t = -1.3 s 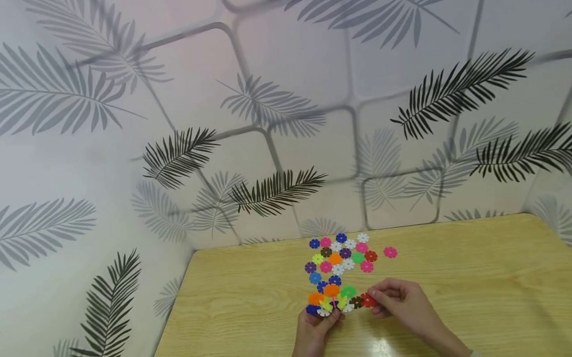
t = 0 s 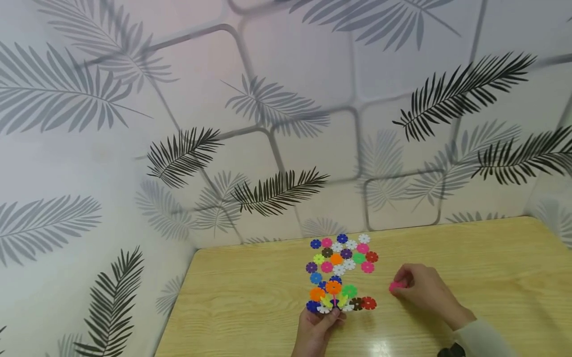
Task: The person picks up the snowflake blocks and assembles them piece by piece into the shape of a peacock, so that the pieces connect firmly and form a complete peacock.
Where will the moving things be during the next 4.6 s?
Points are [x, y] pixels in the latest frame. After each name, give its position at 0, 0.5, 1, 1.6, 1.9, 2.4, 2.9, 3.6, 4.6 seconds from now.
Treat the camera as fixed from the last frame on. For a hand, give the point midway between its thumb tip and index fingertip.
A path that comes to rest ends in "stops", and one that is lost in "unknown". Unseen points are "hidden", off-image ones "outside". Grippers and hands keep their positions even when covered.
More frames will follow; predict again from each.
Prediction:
pink snowflake block: [397, 287] [368, 289] [362, 295] [360, 295] [360, 295] [362, 292] [362, 293] [363, 295] [366, 302]
pink snowflake block: [367, 267] [367, 267] [367, 267] [367, 267] [367, 267] [367, 267] [367, 269] [377, 286] [368, 293]
right hand: [386, 277] [365, 277] [358, 282] [355, 281] [355, 282] [358, 271] [362, 267] [370, 279] [362, 282]

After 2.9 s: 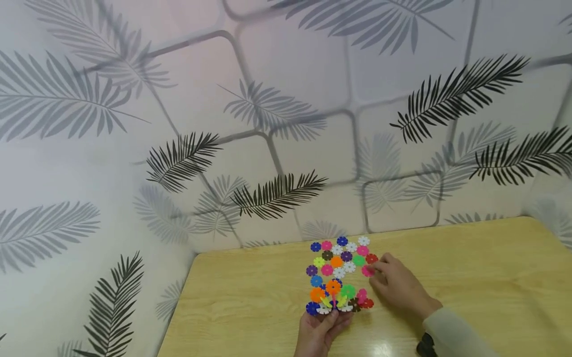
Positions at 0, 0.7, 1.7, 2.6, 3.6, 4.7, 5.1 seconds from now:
red snowflake block: [367, 303] [368, 305] [371, 312] stops
pink snowflake block: [367, 271] [377, 288] [368, 295] stops
right hand: [363, 269] [371, 282] [362, 285] [361, 288] [360, 289] [361, 278] [354, 283]

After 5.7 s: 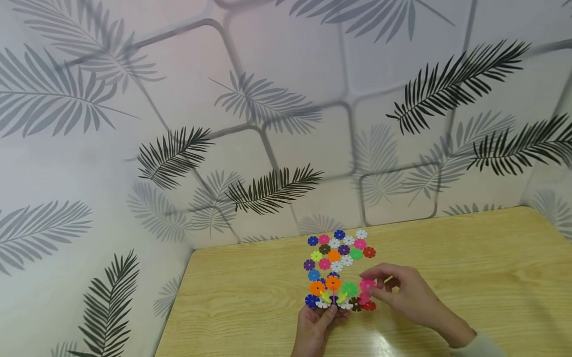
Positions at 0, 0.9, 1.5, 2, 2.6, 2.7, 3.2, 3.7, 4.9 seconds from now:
red snowflake block: [369, 305] [369, 307] [372, 313] [373, 316] [374, 314] [375, 314] [377, 319] [376, 318] [370, 313]
pink snowflake block: [364, 298] [364, 300] [367, 304] [366, 309] [368, 307] [368, 307] [372, 310] hidden hidden
pink snowflake block: [367, 285] [363, 290] [361, 297] [362, 301] [366, 297] [367, 298] [368, 301] [369, 298] [366, 296]
right hand: [358, 275] [359, 281] [361, 290] [360, 293] [363, 290] [365, 290] [362, 290] [361, 288] [358, 285]

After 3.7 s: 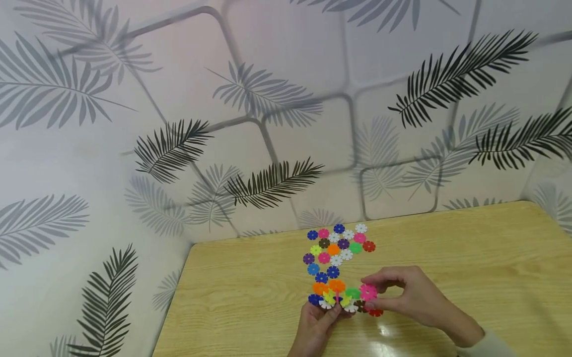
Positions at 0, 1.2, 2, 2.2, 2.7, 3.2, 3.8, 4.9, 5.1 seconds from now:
pink snowflake block: hidden hidden [367, 298] [368, 298] [369, 301] [369, 307] stops
red snowflake block: [369, 246] [369, 246] [369, 254] [374, 264] [374, 285] [372, 284] [369, 289] stops
right hand: [360, 283] [357, 280] [364, 261] [366, 259] [369, 279] [369, 276] [368, 283] stops

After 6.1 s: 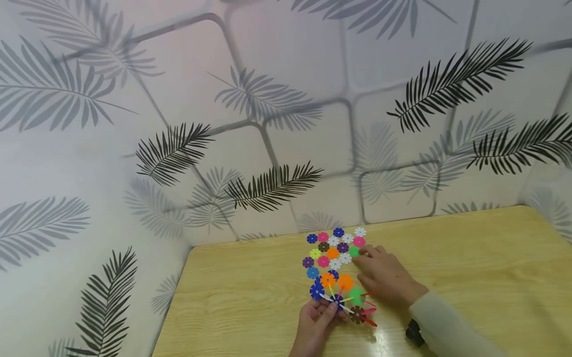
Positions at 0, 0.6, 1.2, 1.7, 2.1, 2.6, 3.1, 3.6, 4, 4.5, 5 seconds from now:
red snowflake block: [369, 322] [368, 326] [363, 330] [361, 332] [358, 337] [356, 339] [353, 339] [357, 334] [356, 335] [355, 339] [358, 333]
pink snowflake block: [369, 311] [369, 316] [367, 321] [364, 322] [364, 328] [361, 330] [359, 330] [361, 326] [361, 328] [360, 332] [363, 325]
pink snowflake block: [369, 305] [370, 309] [367, 314] [367, 316] [366, 322] [365, 325] [363, 325] [365, 320] [364, 323] [365, 326] [365, 320]
red snowflake block: [366, 295] [370, 298] [370, 303] [370, 305] [369, 313] [368, 318] [368, 320] [368, 312] [369, 313] [370, 318] [369, 310]
green snowflake block: [355, 252] [366, 273] [368, 285] [379, 298] [371, 302] [368, 306] [366, 307] [365, 300] [365, 303] [367, 307] [365, 300]
pink snowflake block: [359, 242] [359, 242] [359, 242] [359, 242] [359, 242] [359, 242] [359, 242] [359, 242] [359, 242] [366, 254] [373, 265]
right hand: [351, 259] [361, 269] [366, 277] [377, 289] [370, 291] [368, 298] [363, 297] [364, 290] [361, 262] [347, 245] [361, 258]

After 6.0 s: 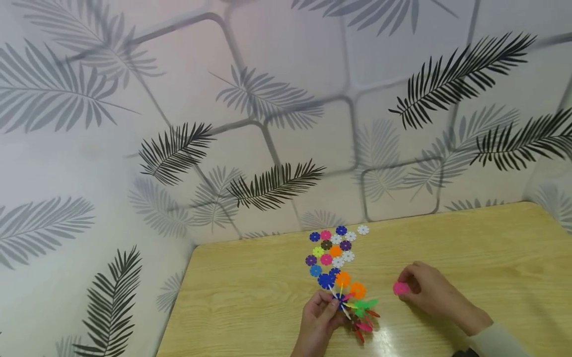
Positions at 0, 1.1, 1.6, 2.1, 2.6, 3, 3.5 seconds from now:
red snowflake block: [373, 313] [374, 316] [375, 316] [375, 320] [375, 322] stops
pink snowflake block: [401, 289] [375, 297] [374, 295] [376, 297] stops
right hand: [390, 281] [372, 290] [373, 289] [375, 293] [376, 296] stops

